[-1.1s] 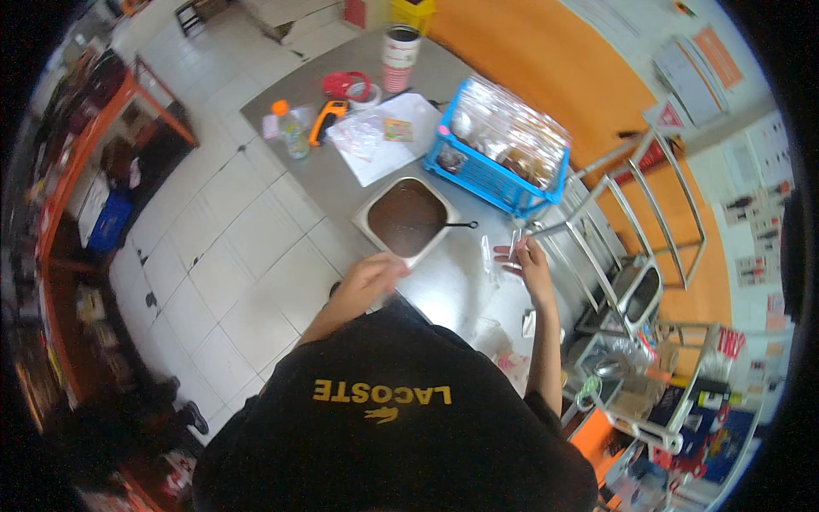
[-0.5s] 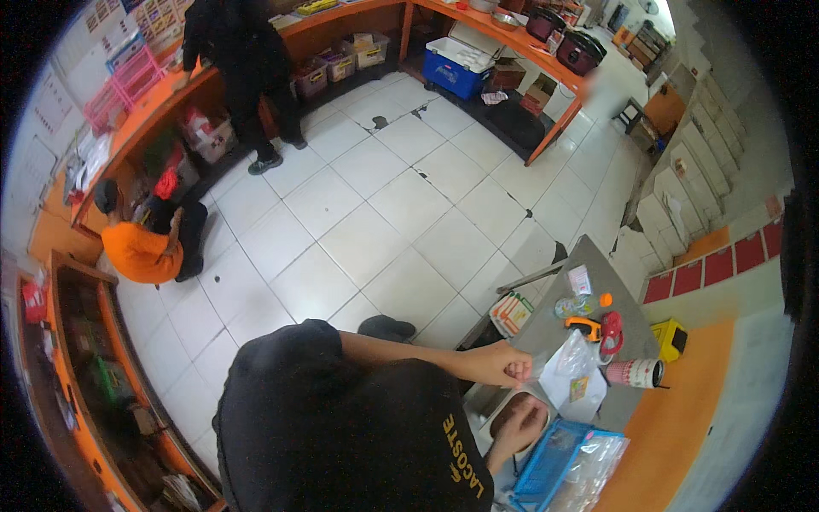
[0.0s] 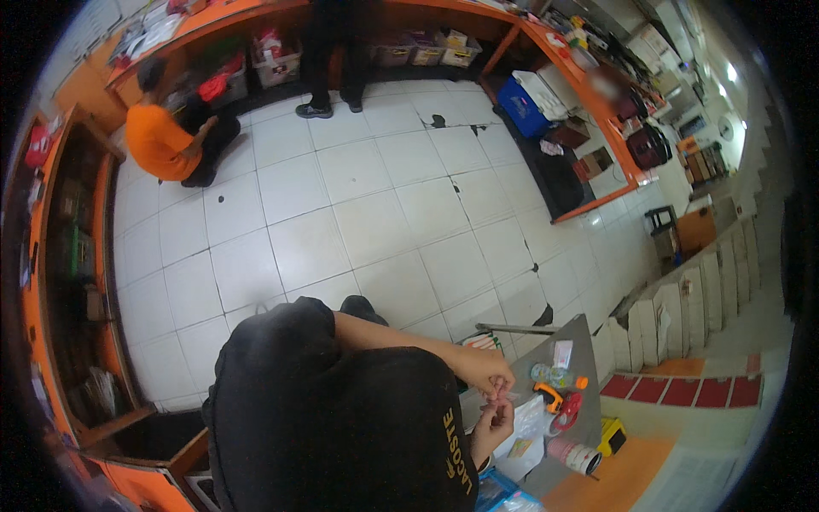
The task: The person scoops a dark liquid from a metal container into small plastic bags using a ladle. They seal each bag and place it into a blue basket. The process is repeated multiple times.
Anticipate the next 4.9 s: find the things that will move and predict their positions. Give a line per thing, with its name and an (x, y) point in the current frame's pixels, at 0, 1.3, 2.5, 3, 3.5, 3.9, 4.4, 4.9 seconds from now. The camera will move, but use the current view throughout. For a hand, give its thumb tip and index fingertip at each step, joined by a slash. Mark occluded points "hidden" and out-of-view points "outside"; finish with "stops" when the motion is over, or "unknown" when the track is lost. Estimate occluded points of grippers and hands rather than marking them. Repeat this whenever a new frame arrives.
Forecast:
small clear plastic bag: (496, 398) (511, 331) (512, 373) (494, 439) (455, 456) (487, 422) (494, 422) (497, 439)
black ladle: (468, 501) (468, 501) (468, 501) (468, 501) (468, 501) (443, 468) (439, 471) (469, 506)
left hand: (494, 400)/(497, 396) (504, 331)/(501, 325) (511, 359)/(525, 346) (491, 434)/(516, 422) (439, 455)/(469, 469) (472, 428)/(502, 430) (477, 428)/(507, 429) (482, 445)/(510, 444)
right hand: (495, 399)/(488, 398) (509, 333)/(508, 339) (514, 382)/(533, 387) (479, 455)/(496, 460) (446, 459)/(457, 468) (431, 473)/(436, 476) (426, 467)/(432, 468) outside

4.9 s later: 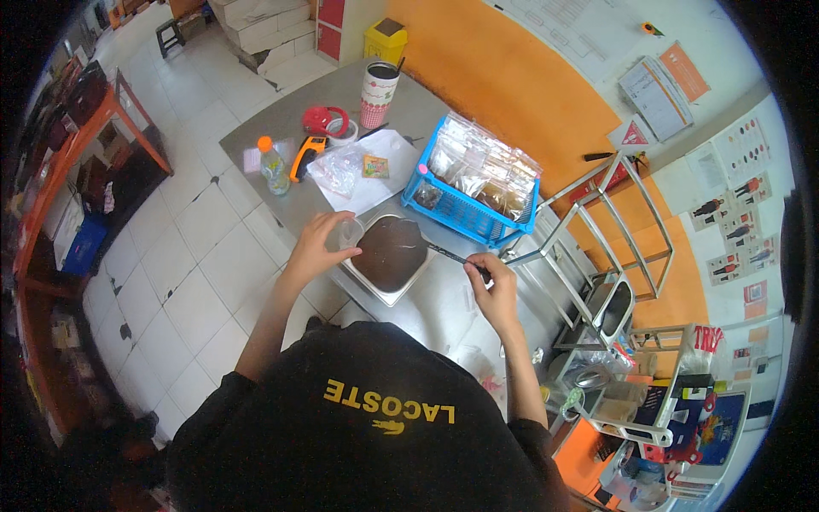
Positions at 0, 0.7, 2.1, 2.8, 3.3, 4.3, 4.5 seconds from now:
small clear plastic bag: (347, 234) (384, 236) (400, 268) (412, 272) (414, 264) hidden hidden
black ladle: (436, 250) (433, 229) (401, 290) stops
left hand: (358, 250)/(350, 213) (392, 258)/(382, 211) (383, 265)/(385, 258) (394, 273)/(407, 250) (401, 261)/(409, 243) (309, 335)/(297, 317) (313, 334)/(303, 317)
right hand: (467, 265)/(469, 262) (472, 255)/(472, 248) (419, 278)/(424, 261) (409, 283)/(414, 278) (434, 277)/(445, 262) (470, 176)/(470, 176) (465, 170)/(467, 170)

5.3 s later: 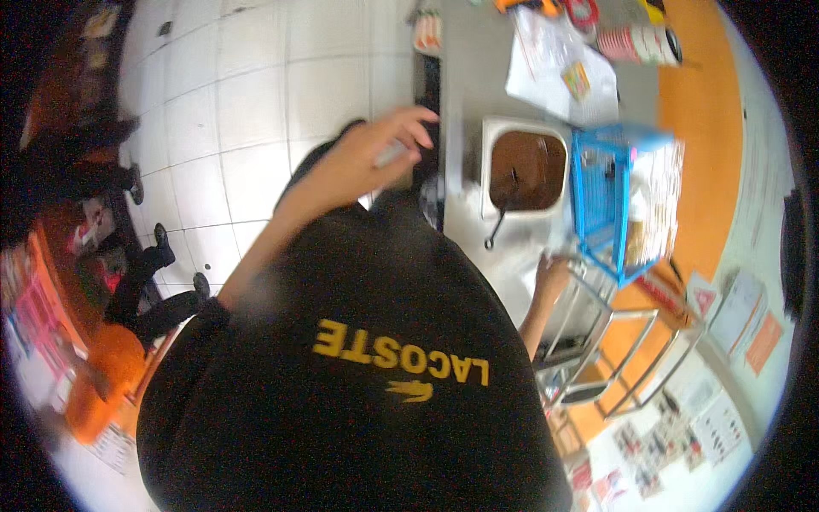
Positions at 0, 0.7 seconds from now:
left hand: (416, 161)/(430, 141) (456, 128)/(473, 102)
right hand: (546, 251)/(553, 255) (626, 152)/(622, 149)

